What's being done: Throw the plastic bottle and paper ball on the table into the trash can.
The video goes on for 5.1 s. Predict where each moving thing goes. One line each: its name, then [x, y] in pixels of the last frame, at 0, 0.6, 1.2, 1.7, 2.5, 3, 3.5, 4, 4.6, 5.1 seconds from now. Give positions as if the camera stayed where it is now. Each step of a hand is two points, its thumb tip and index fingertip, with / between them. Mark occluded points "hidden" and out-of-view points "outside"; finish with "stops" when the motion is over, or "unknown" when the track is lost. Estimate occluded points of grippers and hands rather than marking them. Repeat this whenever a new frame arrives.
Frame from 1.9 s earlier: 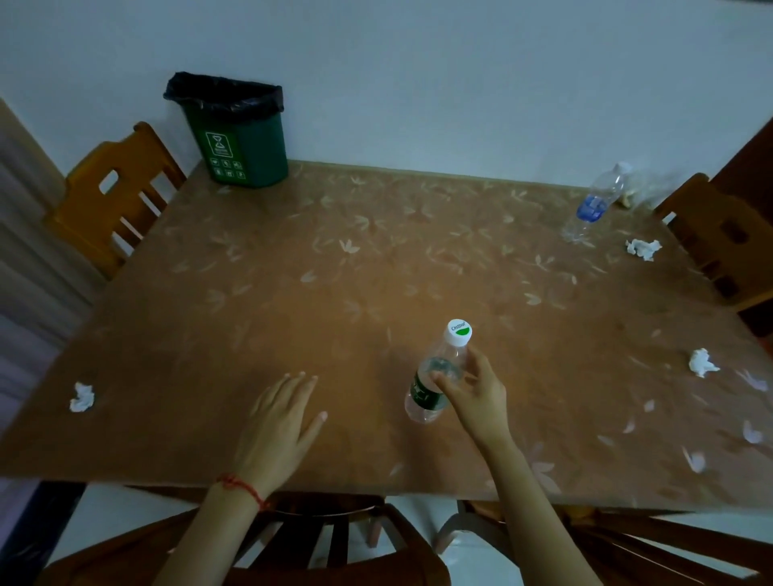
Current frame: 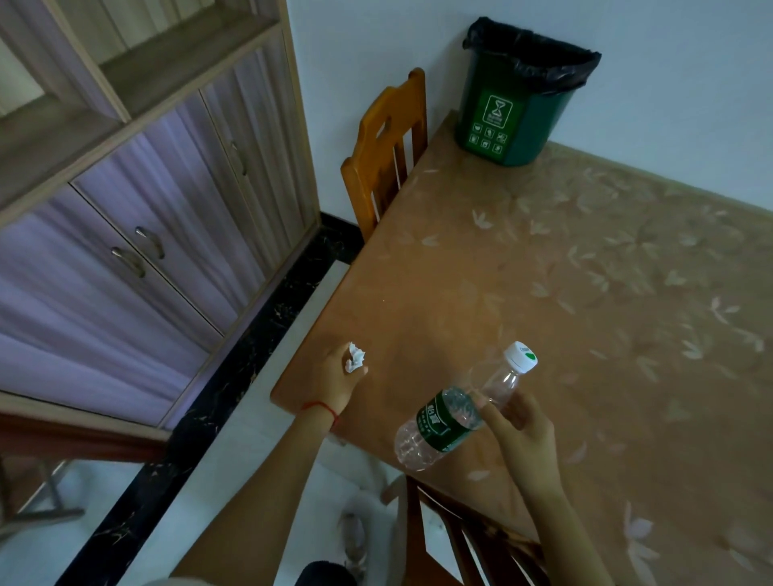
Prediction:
green-label plastic bottle: [460, 410] [460, 407] [390, 421] [249, 540] outside outside [46, 337] [121, 302] [242, 197] [297, 121]
white crumpled paper ball: [354, 358] [353, 360] [271, 426] outside outside outside outside [51, 257] [194, 160] [264, 95]
left hand: [365, 368]/[356, 352] [363, 363]/[362, 359] [281, 414]/[281, 413] outside outside outside outside [84, 264]/[89, 253] [215, 176]/[212, 168] [276, 112]/[277, 106]
right hand: [476, 398]/[484, 385] [475, 397]/[483, 385] [404, 405]/[407, 387] [258, 506]/[260, 489] outside/[12, 572] outside [69, 321]/[68, 312] [140, 295]/[151, 290] [257, 190]/[267, 186] [310, 117]/[318, 112]

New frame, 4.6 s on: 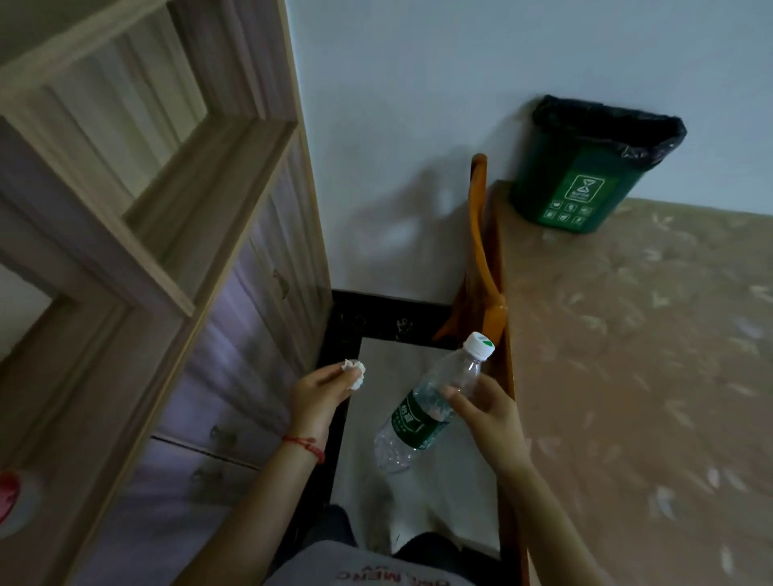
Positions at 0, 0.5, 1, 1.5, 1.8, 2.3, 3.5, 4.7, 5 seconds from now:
green-label plastic bottle: [430, 405] [427, 300] [431, 231] [476, 204] [517, 200] [556, 199] [638, 145] [612, 166] [612, 166]
white crumpled paper ball: [353, 372] [367, 250] [380, 181] [432, 140] [482, 128] [524, 131] [521, 127] [598, 83] hidden
left hand: [359, 370]/[358, 365] [371, 250]/[372, 243] [385, 177]/[383, 174] [435, 139]/[435, 132] [485, 128]/[488, 123] [528, 129]/[533, 128] [526, 127]/[531, 122] [605, 83]/[603, 85] [595, 80]/[599, 82]
right hand: [446, 389]/[452, 377] [438, 258]/[442, 249] [440, 176]/[445, 174] [500, 141]/[501, 143] [550, 129]/[550, 135] [586, 120]/[589, 133] [647, 77]/[649, 95] [522, 178]/[540, 189] [525, 182]/[543, 191]

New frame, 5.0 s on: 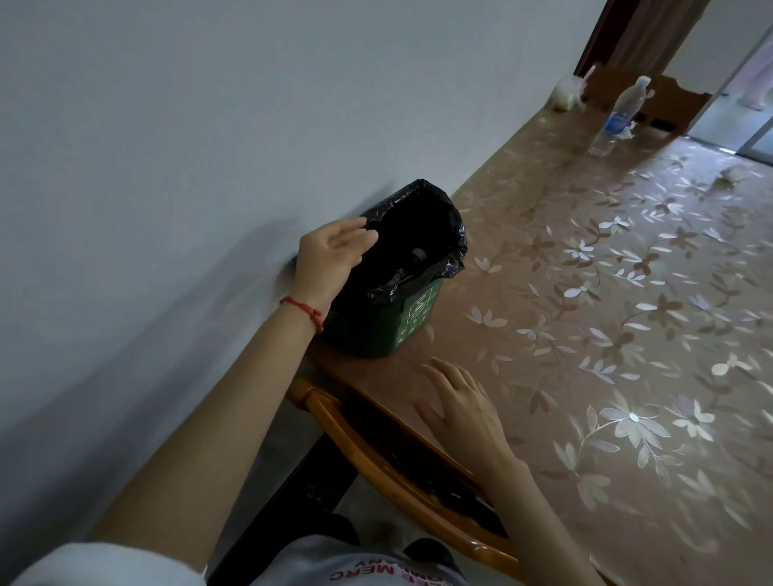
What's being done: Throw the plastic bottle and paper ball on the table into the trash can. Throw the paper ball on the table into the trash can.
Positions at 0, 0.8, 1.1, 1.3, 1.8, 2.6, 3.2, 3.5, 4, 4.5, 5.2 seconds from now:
left hand: [374, 233]/[367, 223] [413, 385]/[400, 342] [443, 400]/[440, 367] [474, 421]/[471, 392] outside outside outside outside unknown
right hand: [413, 396]/[423, 369] [458, 415]/[472, 386] [504, 433]/[531, 417] [547, 475]/[574, 472] outside outside outside unknown

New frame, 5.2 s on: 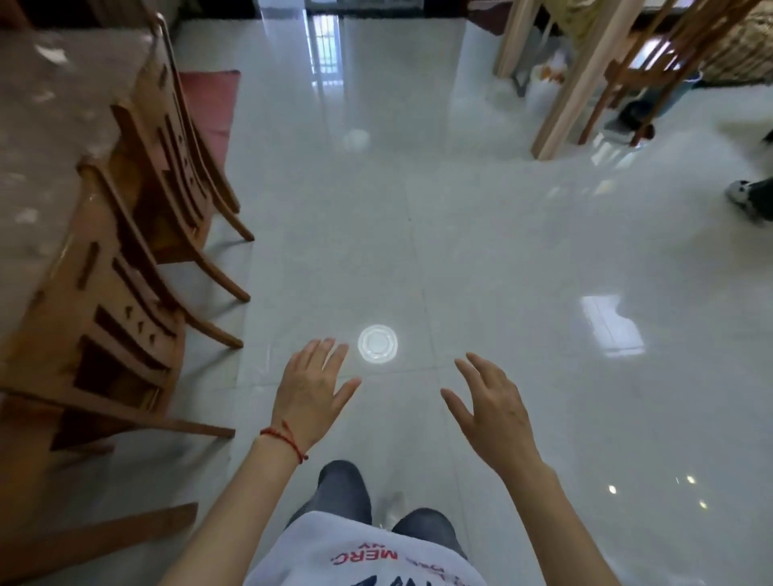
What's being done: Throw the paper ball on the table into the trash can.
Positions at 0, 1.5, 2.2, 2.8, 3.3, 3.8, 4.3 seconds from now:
left hand: [357, 364]/[337, 362] [342, 54]/[327, 76] outside/[298, 17] outside/[255, 7] outside/[234, 19] outside/[182, 10] outside/[118, 2]
right hand: [447, 388]/[459, 368] [397, 63]/[403, 63] outside/[360, 4] outside outside outside outside

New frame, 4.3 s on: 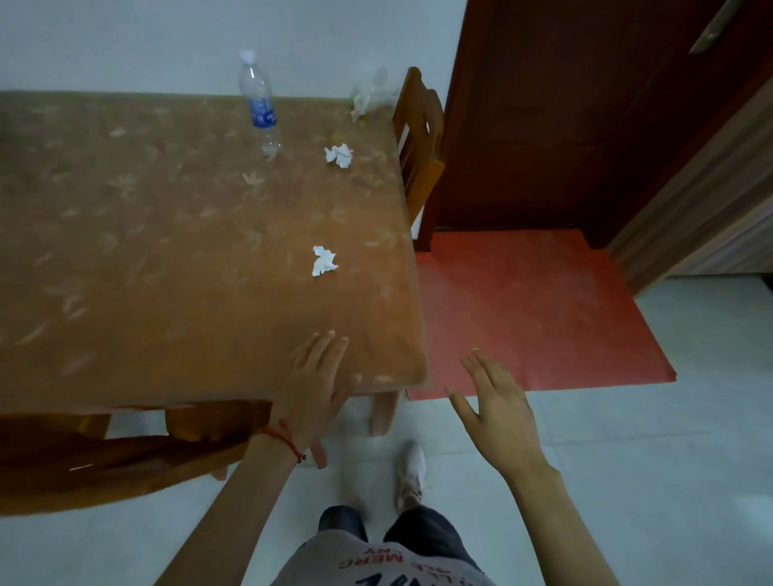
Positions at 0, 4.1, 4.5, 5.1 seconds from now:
white crumpled paper ball: [324, 261] [396, 142] [368, 145] [359, 175]
left hand: [362, 361]/[343, 345] [399, 134]/[395, 136] [369, 140]/[366, 139] [357, 166]/[354, 173]
right hand: [450, 384]/[462, 363] [472, 116]/[469, 112] [421, 86]/[409, 90] [375, 110]/[356, 106]

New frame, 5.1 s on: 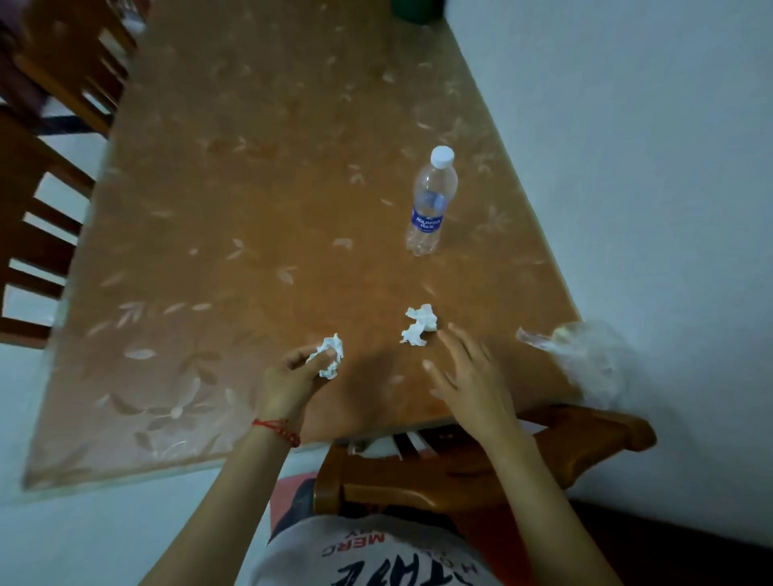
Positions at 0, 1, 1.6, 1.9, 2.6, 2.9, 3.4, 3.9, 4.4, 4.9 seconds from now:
white crumpled paper ball: [329, 356] [323, 337] [306, 349] [272, 383] outside outside outside outside outside outside
white crumpled paper ball: [419, 324] [417, 327] [401, 318] [377, 328] [133, 543] outside outside outside outside outside
left hand: [329, 349]/[328, 348] [324, 332]/[322, 330] [307, 346]/[308, 342] [275, 378]/[274, 376] outside outside outside outside outside outside
right hand: [427, 358]/[436, 325] [419, 331]/[414, 318] [392, 321]/[393, 315] [367, 331]/[366, 320] [136, 556]/[123, 563] outside outside outside outside outside

